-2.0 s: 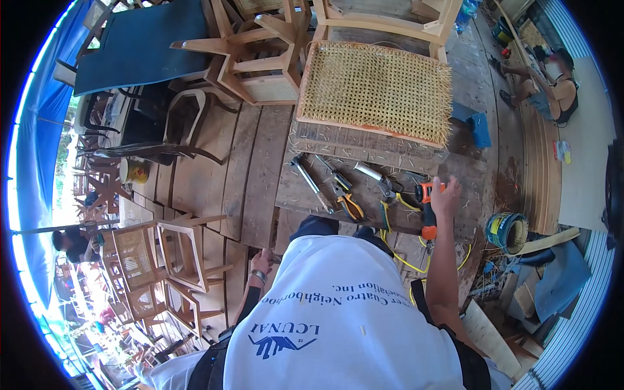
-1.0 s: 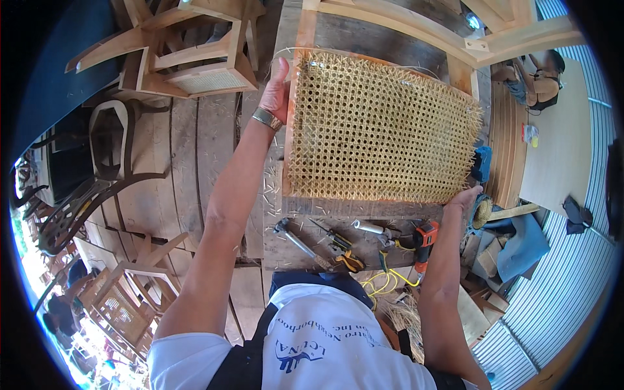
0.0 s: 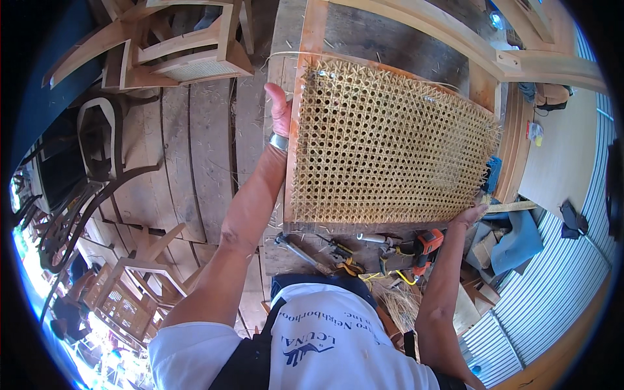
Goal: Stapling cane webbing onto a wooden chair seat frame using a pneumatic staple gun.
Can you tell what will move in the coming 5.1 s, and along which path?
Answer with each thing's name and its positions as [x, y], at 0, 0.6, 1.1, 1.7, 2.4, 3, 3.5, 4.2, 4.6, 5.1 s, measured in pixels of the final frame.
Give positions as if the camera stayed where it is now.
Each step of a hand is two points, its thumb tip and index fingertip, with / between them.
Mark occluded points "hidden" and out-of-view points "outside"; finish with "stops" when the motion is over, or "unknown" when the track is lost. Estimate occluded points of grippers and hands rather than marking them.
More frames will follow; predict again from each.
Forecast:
wooden chair with woven cane panel: [398, 127] [396, 125] [378, 120] stops
orange pneumatic staple gun: [425, 251] [425, 251] [427, 242] [426, 241] [426, 238] [438, 245] [424, 279] [429, 161] [432, 143] [416, 138]
left hand: [261, 86]/[318, 74] [272, 68]/[306, 75] [264, 116]/[283, 115] [271, 113]/[257, 108] [275, 113]/[260, 108] [296, 118]/[271, 100] [394, 79]/[366, 55] [400, 72]/[367, 68] stops
right hand: [490, 206]/[471, 186] [485, 202]/[473, 188] [433, 244]/[437, 237] [403, 247]/[430, 240] [405, 245]/[425, 239] [426, 253]/[433, 252] [413, 278]/[419, 270] [410, 168]/[411, 167] [411, 152]/[413, 153] [398, 146]/[402, 142]

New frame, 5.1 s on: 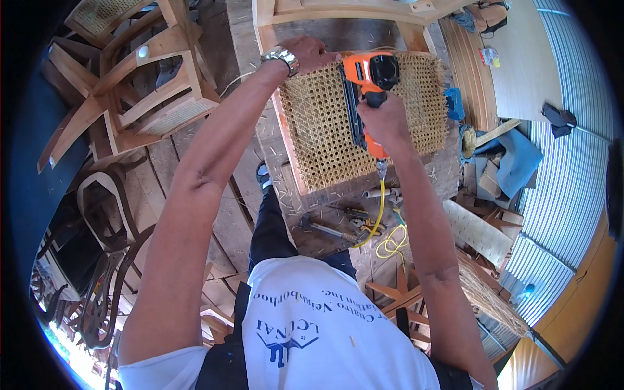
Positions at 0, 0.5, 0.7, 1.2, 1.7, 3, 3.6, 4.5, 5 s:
orange pneumatic staple gun: [369, 93] [367, 90] [362, 90] [353, 93] [347, 93] [337, 91] stops
left hand: [341, 57]/[316, 58] [341, 58]/[318, 56] [338, 59]/[320, 55] [331, 57]/[321, 55] [333, 54]/[320, 53] [320, 58]/[317, 53] [301, 68]/[298, 58] stops
right hand: [360, 106]/[363, 103] [358, 108]/[362, 107] [352, 108]/[355, 105] [344, 109]/[347, 103] [341, 110]/[342, 105] [330, 107]/[333, 103] [328, 110]/[330, 109] stops

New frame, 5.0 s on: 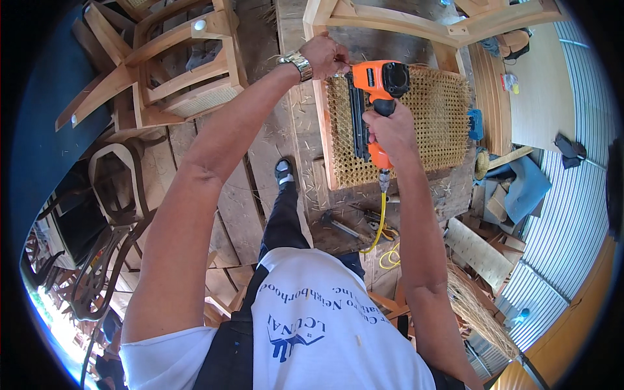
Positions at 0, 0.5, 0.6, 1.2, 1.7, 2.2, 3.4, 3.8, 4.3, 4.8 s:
orange pneumatic staple gun: [377, 101] [378, 100] [373, 101] [393, 118] [379, 108] [373, 102] [450, 228] [452, 207] [437, 196] [432, 198]
left hand: [346, 70]/[342, 64] [345, 70]/[342, 65] [343, 66]/[342, 62] [335, 67]/[338, 54] [339, 68]/[334, 63] [338, 67]/[338, 60] [335, 59]/[342, 40] [339, 151]/[335, 123] [340, 176]/[330, 146] [359, 209]/[345, 184]
right hand: [367, 115]/[369, 113] [367, 115]/[369, 113] [365, 113]/[368, 108] [383, 131]/[383, 128] [370, 121]/[370, 118] [362, 115]/[363, 111] [441, 232]/[444, 222] [443, 219]/[452, 212] [427, 203]/[447, 199] [418, 206]/[436, 198]

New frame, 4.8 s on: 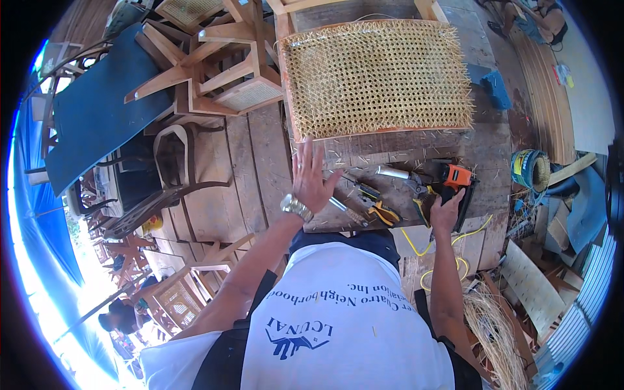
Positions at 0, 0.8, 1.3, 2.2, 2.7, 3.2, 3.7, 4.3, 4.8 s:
orange pneumatic staple gun: [455, 186] [454, 192] [454, 192] [454, 192] [454, 187] [452, 190] [453, 193] [455, 195] [511, 154]
left hand: [339, 173]/[320, 144] [316, 167]/[295, 144] [274, 87]/[281, 90] [306, 107]/[299, 94] [299, 105]/[293, 93] [361, 36]/[346, 15] [394, 37]/[374, 37] [410, 39]/[390, 37] [410, 26]/[393, 36]
right hand: [438, 196]/[463, 189] [534, 233]/[587, 155] [429, 206]/[449, 182] [394, 224]/[408, 213] [436, 210]/[456, 202] [450, 203]/[467, 197] [438, 208]/[466, 202] [438, 207]/[466, 201] [497, 170]/[501, 170]

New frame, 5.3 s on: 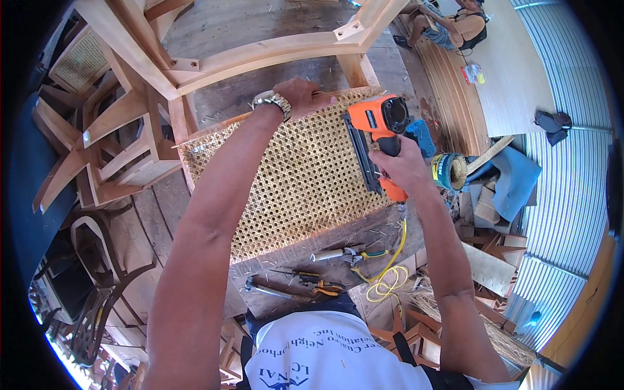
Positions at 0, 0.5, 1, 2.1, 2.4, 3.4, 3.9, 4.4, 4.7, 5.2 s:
orange pneumatic staple gun: [378, 136] [375, 128] [370, 130] [372, 131] [370, 131] [392, 122] [384, 121] [396, 120] [413, 120] [402, 115]
right hand: [374, 154]/[378, 154] [371, 145]/[374, 145] [364, 143]/[368, 144] [364, 144]/[370, 143] [363, 144]/[368, 145] [384, 138]/[389, 139] [378, 137]/[382, 137] [387, 133]/[390, 135] [405, 132]/[406, 130] [393, 128]/[395, 127]

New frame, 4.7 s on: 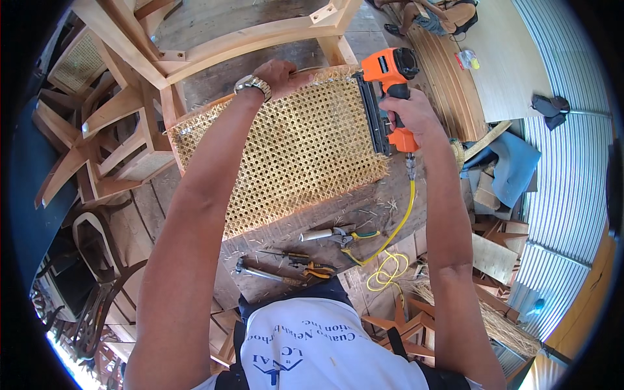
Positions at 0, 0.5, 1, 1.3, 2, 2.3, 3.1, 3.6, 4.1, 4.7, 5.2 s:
orange pneumatic staple gun: [388, 91] [377, 87] [376, 88] [378, 89] [373, 90] [371, 90] [371, 89] [365, 93] stops
right hand: [383, 104]/[385, 103] [372, 102]/[374, 101] [373, 103]/[375, 102] [374, 104]/[376, 103] [369, 103]/[371, 107] [367, 104]/[369, 106] [367, 106]/[369, 105] [360, 107]/[364, 108] stops

